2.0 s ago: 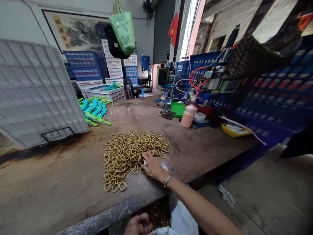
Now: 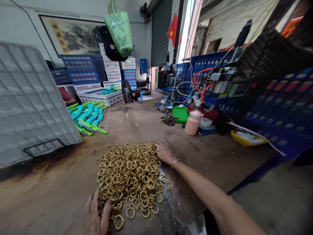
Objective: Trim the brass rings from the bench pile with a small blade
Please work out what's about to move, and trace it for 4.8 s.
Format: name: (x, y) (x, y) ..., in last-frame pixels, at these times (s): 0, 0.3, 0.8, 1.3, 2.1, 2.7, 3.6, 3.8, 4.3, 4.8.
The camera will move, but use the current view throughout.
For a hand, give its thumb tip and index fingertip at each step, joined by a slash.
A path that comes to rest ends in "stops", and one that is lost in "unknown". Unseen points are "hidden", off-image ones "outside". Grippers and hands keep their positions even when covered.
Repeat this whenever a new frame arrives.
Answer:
small blade: (156, 148) (154, 149) (148, 148) (170, 182) (161, 231) outside outside outside (156, 217) (163, 213)
pile of brass rings: (131, 174) (131, 173) (129, 173) (130, 172) (128, 184) stops
brass ring: hidden hidden hidden (165, 180) outside outside outside outside outside hidden
left hand: (107, 202)/(100, 190) (113, 201)/(106, 189) (119, 196)/(111, 185) (118, 187)/(108, 179) outside outside outside outside outside outside
right hand: (157, 150)/(155, 149) (152, 148)/(152, 150) (148, 149)/(146, 148) (168, 182)/(168, 180) (154, 230)/(156, 231) outside outside outside (159, 218)/(155, 210) (156, 216)/(157, 221)

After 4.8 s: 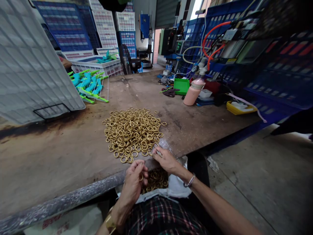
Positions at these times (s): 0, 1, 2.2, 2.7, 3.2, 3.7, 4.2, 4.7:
small blade: (158, 152) (154, 155) (150, 165) (150, 163) (157, 143) (156, 155) (153, 159) (152, 158)
brass ring: (151, 153) (146, 162) (147, 163) (147, 166) (147, 170) hidden hidden hidden
brass ring: hidden hidden hidden hidden hidden (151, 155) (145, 161) (145, 163)
left hand: (144, 162)/(144, 163) (145, 162)/(145, 168) (147, 164)/(147, 170) (150, 169)/(149, 176) (149, 166)/(147, 165) (146, 161)/(146, 162) (145, 163)/(146, 164) (144, 164)/(144, 169)
right hand: (153, 154)/(154, 157) (148, 156)/(147, 162) (155, 166)/(149, 163) (156, 163)/(151, 160) (158, 146)/(158, 142) (157, 156)/(152, 154) (146, 157)/(148, 164) (146, 157)/(145, 163)

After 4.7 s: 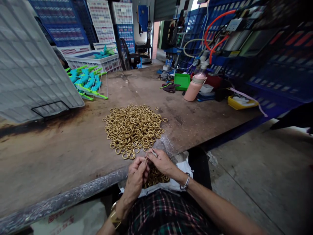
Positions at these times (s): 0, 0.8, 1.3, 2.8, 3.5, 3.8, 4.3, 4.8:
small blade: (154, 153) (150, 162) (164, 134) (151, 155) (147, 161) (147, 161) (154, 155) (150, 161)
brass ring: (147, 159) (147, 160) (144, 175) hidden hidden hidden hidden hidden
brass ring: hidden hidden (162, 135) (144, 159) (144, 160) (144, 160) stops
right hand: (148, 153)/(147, 159) (154, 162)/(149, 160) (162, 135)/(161, 133) (145, 156)/(145, 161) (151, 164)/(146, 164) (151, 164)/(146, 162) (155, 159)/(150, 157) (155, 163)/(150, 160)

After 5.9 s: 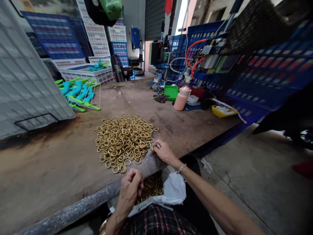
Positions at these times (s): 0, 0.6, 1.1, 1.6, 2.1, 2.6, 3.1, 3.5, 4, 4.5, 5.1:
small blade: (158, 146) (151, 159) (148, 163) (147, 168) (142, 168) (127, 168) (130, 165) (136, 166) (137, 167) (139, 166) (140, 170)
brass ring: (153, 148) (142, 167) (141, 169) (141, 169) (140, 174) (134, 191) hidden hidden hidden hidden hidden
brass ring: hidden hidden hidden hidden hidden hidden (128, 161) (131, 168) (128, 172) (132, 172) (132, 172)
left hand: (142, 171)/(141, 178) (142, 170)/(145, 169) (141, 169)/(142, 174) (140, 169)/(140, 175) (141, 173)/(140, 182) (135, 185)/(137, 191) (122, 182)/(123, 180) (123, 172)/(124, 173) (128, 174)/(130, 175) (131, 173)/(132, 178) (130, 174)/(129, 180)
right hand: (155, 147)/(154, 148) (144, 162)/(145, 167) (141, 164)/(143, 170) (144, 169)/(141, 171) (147, 171)/(142, 169) (132, 167)/(127, 163) (132, 167)/(131, 161) (134, 168)/(130, 166) (130, 169)/(131, 173) (133, 168)/(132, 173) (137, 172)/(133, 172)

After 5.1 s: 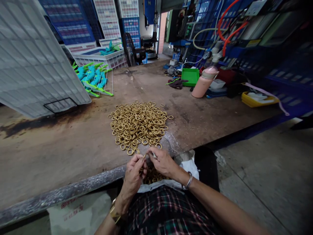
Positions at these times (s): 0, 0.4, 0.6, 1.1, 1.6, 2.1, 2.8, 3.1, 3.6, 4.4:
small blade: (154, 155) (149, 161) (150, 161) (145, 147) (147, 145) (153, 149) (153, 150) (153, 150) (149, 156) (151, 160)
brass ring: (146, 156) (146, 158) (146, 159) (142, 167) hidden hidden hidden hidden hidden hidden
brass ring: hidden hidden hidden hidden (144, 139) (144, 150) (146, 154) (146, 156) (146, 157) (147, 161)
left hand: (145, 157)/(143, 162) (145, 159)/(144, 165) (146, 161)/(144, 168) (142, 162)/(145, 171) (135, 159)/(137, 158) (139, 150)/(141, 150) (146, 155)/(146, 160) (145, 158)/(146, 161) (144, 156)/(143, 162) (148, 162)/(147, 169)
right hand: (151, 156)/(147, 156) (153, 163)/(148, 161) (154, 164)/(148, 160) (149, 148)/(146, 145) (149, 145)/(145, 143) (144, 149)/(147, 154) (147, 151)/(148, 155) (146, 152)/(147, 155) (151, 159)/(148, 159) (158, 160)/(152, 156)

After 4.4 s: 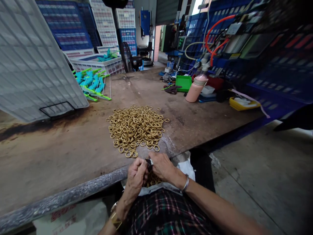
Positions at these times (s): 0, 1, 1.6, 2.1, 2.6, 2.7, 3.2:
small blade: (150, 162) (157, 154) (156, 152) (154, 154) (155, 153) (155, 152) (151, 161)
brass ring: hidden (153, 153) (147, 156) (148, 158) stops
left hand: (147, 162)/(146, 170) (146, 156)/(145, 161) (145, 157)/(146, 163) (147, 158)/(148, 163) (146, 159)/(148, 165) stops
right hand: (156, 161)/(150, 158) (157, 154)/(152, 153) (150, 152)/(151, 159) (148, 154)/(150, 159) (148, 153)/(149, 160) (149, 153)/(149, 159) (154, 164)/(148, 163)

